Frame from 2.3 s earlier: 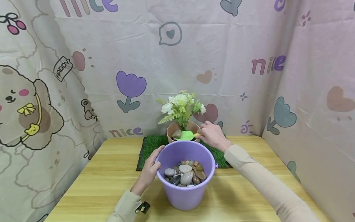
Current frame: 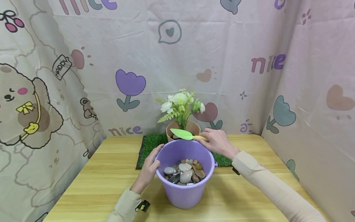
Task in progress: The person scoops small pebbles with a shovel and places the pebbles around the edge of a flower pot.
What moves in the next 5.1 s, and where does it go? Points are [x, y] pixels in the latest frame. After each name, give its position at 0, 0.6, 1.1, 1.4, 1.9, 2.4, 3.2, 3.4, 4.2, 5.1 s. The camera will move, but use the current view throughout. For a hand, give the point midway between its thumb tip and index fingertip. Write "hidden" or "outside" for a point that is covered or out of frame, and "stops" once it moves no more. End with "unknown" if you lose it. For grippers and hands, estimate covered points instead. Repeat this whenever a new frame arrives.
green shovel with orange handle: [188, 136] [189, 143] [188, 149] [187, 154] [186, 163] [189, 169] [184, 166] [183, 164] [186, 155] [189, 152]
light gray oval pebble: [169, 170] [169, 170] [169, 170] [169, 170] [169, 170] [169, 170] [169, 169] [169, 168] [169, 153] [173, 148]
right hand: [195, 140] [197, 146] [196, 153] [195, 157] [196, 164] [197, 167] [190, 166] [189, 165] [193, 157] [195, 155]

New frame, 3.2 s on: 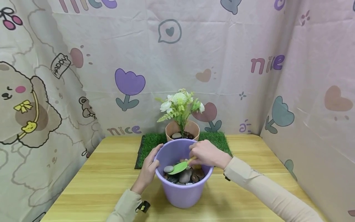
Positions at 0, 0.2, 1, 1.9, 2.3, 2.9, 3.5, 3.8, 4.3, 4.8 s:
green shovel with orange handle: [183, 165] [183, 164] [186, 155] [188, 152] [189, 151] [189, 151] [189, 151] [191, 149] [195, 143] [196, 137]
light gray oval pebble: [169, 169] [168, 168] [169, 153] [173, 148] [173, 147] [174, 147] [174, 146] [176, 144] [184, 138] [188, 134]
right hand: [189, 166] [189, 165] [192, 157] [194, 154] [194, 154] [194, 154] [195, 154] [197, 152] [201, 146] [201, 139]

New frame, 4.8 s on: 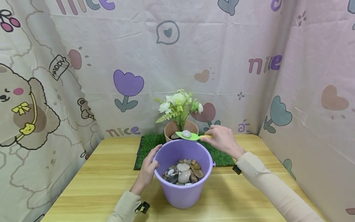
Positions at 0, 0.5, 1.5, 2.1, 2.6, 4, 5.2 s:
green shovel with orange handle: [195, 137] [195, 136] [194, 136] [192, 140] [191, 147] [190, 151] [190, 166]
right hand: [199, 140] [199, 140] [199, 140] [197, 144] [198, 152] [198, 155] [200, 166]

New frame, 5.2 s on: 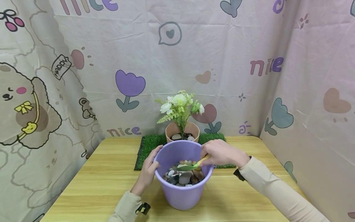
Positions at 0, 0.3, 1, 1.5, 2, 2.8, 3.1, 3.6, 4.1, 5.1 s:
green shovel with orange handle: [191, 167] [193, 173] [193, 177] [192, 174] [189, 171] [190, 167] [189, 166] [189, 165] [188, 163] [185, 158]
flat beige pebble: [183, 166] [183, 166] [183, 166] [186, 167] [185, 167] [183, 165] [182, 165] [183, 164] [181, 161] [173, 153]
large gray-brown pebble: [185, 178] [185, 178] [184, 175] [180, 170] [177, 166] [173, 164] [173, 164] [172, 163] [171, 164] [169, 167]
right hand: [201, 167] [202, 171] [200, 175] [198, 172] [197, 171] [195, 168] [195, 167] [194, 165] [193, 163] [190, 160]

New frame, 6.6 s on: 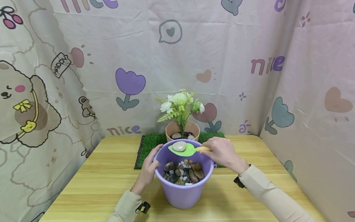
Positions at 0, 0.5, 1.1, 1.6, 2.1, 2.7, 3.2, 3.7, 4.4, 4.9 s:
green shovel with orange handle: [190, 150] [193, 142] [194, 135] [193, 134] [192, 135] [192, 134] [193, 132] [192, 132] [193, 143] [190, 151]
flat beige pebble: [180, 146] [182, 138] [185, 131] [184, 132] [183, 137] hidden hidden hidden hidden hidden
right hand: [198, 152] [201, 146] [201, 138] [199, 137] [197, 136] [197, 135] [199, 132] [198, 136] [199, 148] [197, 154]

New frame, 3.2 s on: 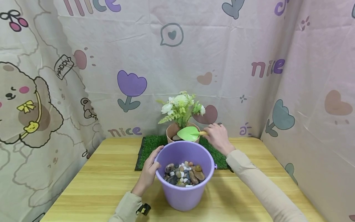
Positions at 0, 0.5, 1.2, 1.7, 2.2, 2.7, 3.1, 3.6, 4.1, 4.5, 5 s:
green shovel with orange handle: [194, 133] [193, 133] [194, 145] [191, 153] [189, 155] [189, 157] [187, 160] [187, 161] [185, 160] [186, 162] [186, 165]
right hand: [200, 134] [199, 137] [200, 150] [198, 156] [197, 158] [197, 160] [196, 162] [195, 162] [192, 162] [193, 163] [194, 164]

